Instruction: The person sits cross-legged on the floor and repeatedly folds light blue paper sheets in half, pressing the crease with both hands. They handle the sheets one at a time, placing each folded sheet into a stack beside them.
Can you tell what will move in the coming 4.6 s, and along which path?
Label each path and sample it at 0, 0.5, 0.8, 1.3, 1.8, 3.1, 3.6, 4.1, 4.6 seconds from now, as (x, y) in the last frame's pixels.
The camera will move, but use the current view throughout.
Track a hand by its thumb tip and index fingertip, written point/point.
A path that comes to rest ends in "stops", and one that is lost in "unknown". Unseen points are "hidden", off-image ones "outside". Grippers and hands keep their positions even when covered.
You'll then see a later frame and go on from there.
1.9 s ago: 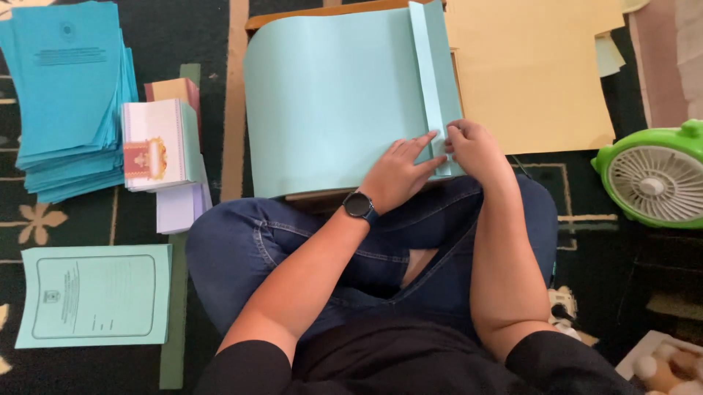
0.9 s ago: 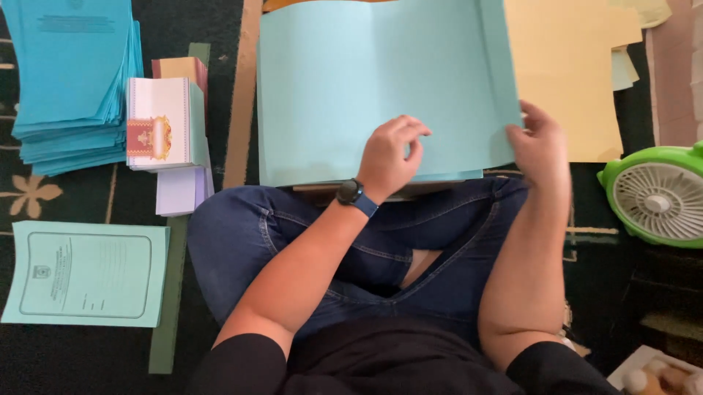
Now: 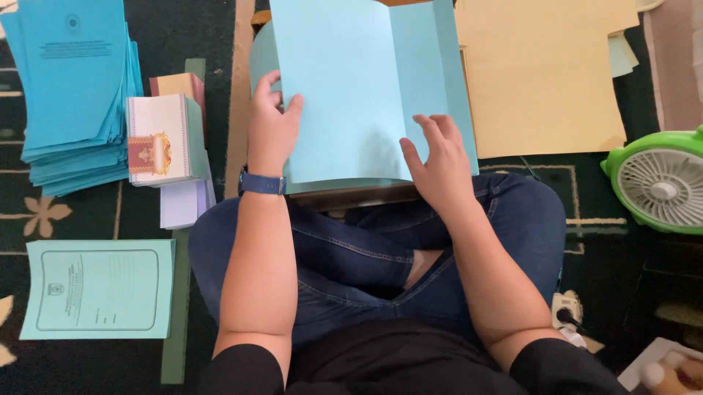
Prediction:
left hand: (297, 98)/(283, 78) (284, 123)/(273, 108) (302, 126)/(283, 99) (362, 129)/(350, 103) (328, 117)/(312, 92) (327, 129)/(319, 101) (327, 123)/(317, 91) (318, 128)/(291, 104) (299, 124)/(290, 111)
right hand: (405, 141)/(415, 119) (377, 154)/(391, 127) (398, 153)/(405, 126) (375, 119)/(385, 89) (374, 128)/(385, 96) (372, 110)/(382, 79) (365, 50)/(375, 18) (384, 156)/(398, 125) (362, 173)/(380, 137)

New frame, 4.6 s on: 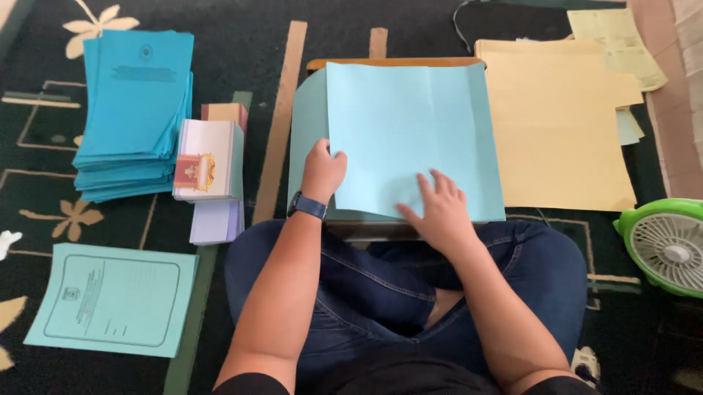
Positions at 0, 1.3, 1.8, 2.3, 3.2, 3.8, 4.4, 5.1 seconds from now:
light blue folder sheet: (406, 137) (323, 117) (72, 234) (99, 285) (112, 301) (112, 302) (112, 302) (102, 310)
left hand: (345, 158)/(336, 146) (293, 158)/(285, 147) (110, 365)/(106, 359) (128, 377)/(113, 375) (160, 352)/(132, 359) stops
right hand: (401, 208)/(419, 177) (411, 175)/(421, 179) (123, 251)/(135, 245) (172, 277)/(175, 270) (186, 284)/(197, 273) (183, 289)/(198, 274) (182, 290)/(197, 275) (190, 277)/(174, 259)

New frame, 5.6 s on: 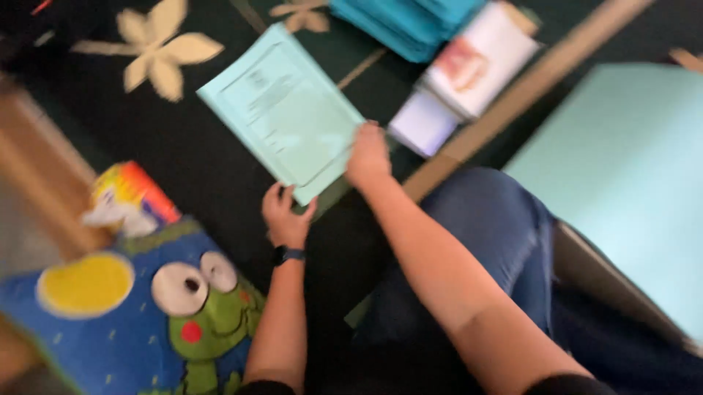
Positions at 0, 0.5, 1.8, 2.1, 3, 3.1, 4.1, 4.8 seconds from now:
light blue folder sheet: (286, 113) (300, 128) stops
light blue folder sheet: (626, 176) (626, 176) (603, 170) (606, 170) (601, 183) (605, 183) (609, 183) (599, 175)
left hand: (314, 200)/(293, 187) (288, 193)/(263, 188) outside outside outside outside outside outside
right hand: (355, 143)/(364, 124) (700, 267)/outside outside outside outside outside outside outside

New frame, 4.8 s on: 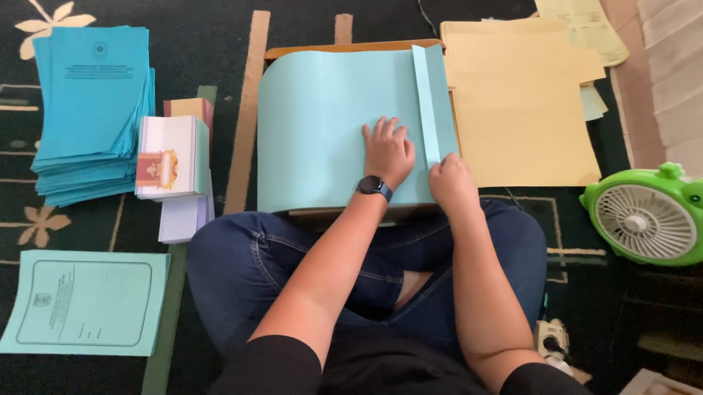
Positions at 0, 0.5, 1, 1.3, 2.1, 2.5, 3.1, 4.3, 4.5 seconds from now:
light blue folder sheet: (351, 128) (356, 126) (372, 123) (400, 107) (360, 129) stops
left hand: (406, 141)/(405, 133) (430, 132)/(426, 135) (457, 116)/(443, 107) (387, 93)/(387, 86) (308, 142)/(295, 113) (328, 142)/(313, 118) (322, 141)/(302, 117) (325, 142)/(305, 116) (315, 155)/(291, 133)
right hand: (437, 168)/(442, 171) (427, 163)/(446, 153) (460, 171)/(457, 153) (466, 159)/(459, 140) (382, 180)/(395, 152) (368, 114)/(382, 89) (380, 139)/(390, 113) (382, 158)/(390, 130) (386, 162)/(396, 135)

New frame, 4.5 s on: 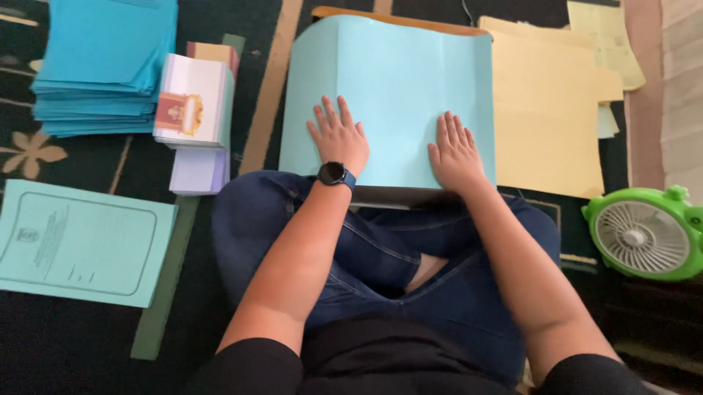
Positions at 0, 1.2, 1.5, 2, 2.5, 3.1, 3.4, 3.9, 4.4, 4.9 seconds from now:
light blue folder sheet: (409, 108) (415, 106) (422, 97) (435, 70) (415, 107) (150, 135) (40, 202) (67, 245) (76, 249) (78, 247)
left hand: (359, 124)/(339, 97) (384, 195)/(393, 143) (388, 137)/(390, 135) (394, 125)/(386, 114) (365, 131)/(359, 117) (104, 209)/(102, 198) (30, 317)/(18, 310) (126, 300)/(78, 303) (133, 299)/(95, 301) (133, 298)/(97, 301)
right hand: (431, 142)/(442, 117) (445, 131)/(460, 109) (514, 123)/(492, 106) (442, 134)/(468, 120) (463, 155)/(470, 128) (270, 145)/(284, 141) (101, 158)/(106, 154) (149, 192)/(148, 193) (143, 204)/(142, 203) (147, 204)/(145, 201)

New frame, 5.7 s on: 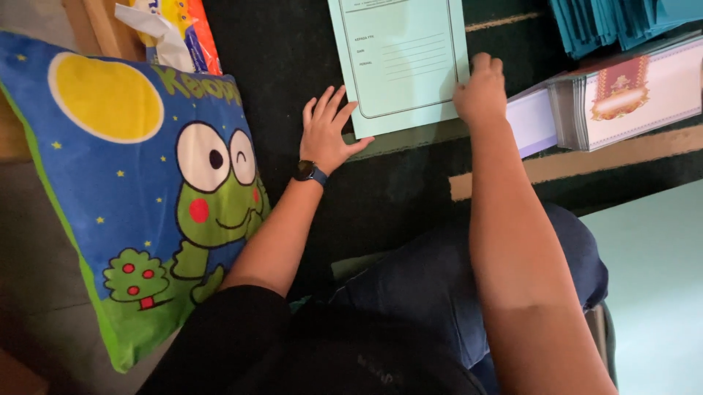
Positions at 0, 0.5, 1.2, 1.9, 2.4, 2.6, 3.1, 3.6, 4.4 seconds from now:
light blue folder sheet: (654, 285) (654, 285) (654, 285) (654, 285) (654, 285) (647, 284) (658, 281) (654, 289) (634, 278)
left hand: (372, 136)/(358, 103) (371, 137)/(356, 105) (375, 135)/(362, 105) (383, 142)/(391, 122) outside outside outside outside outside
right hand: (464, 86)/(474, 64) (450, 118)/(456, 82) (450, 104)/(458, 84) (699, 390)/outside outside outside outside outside outside

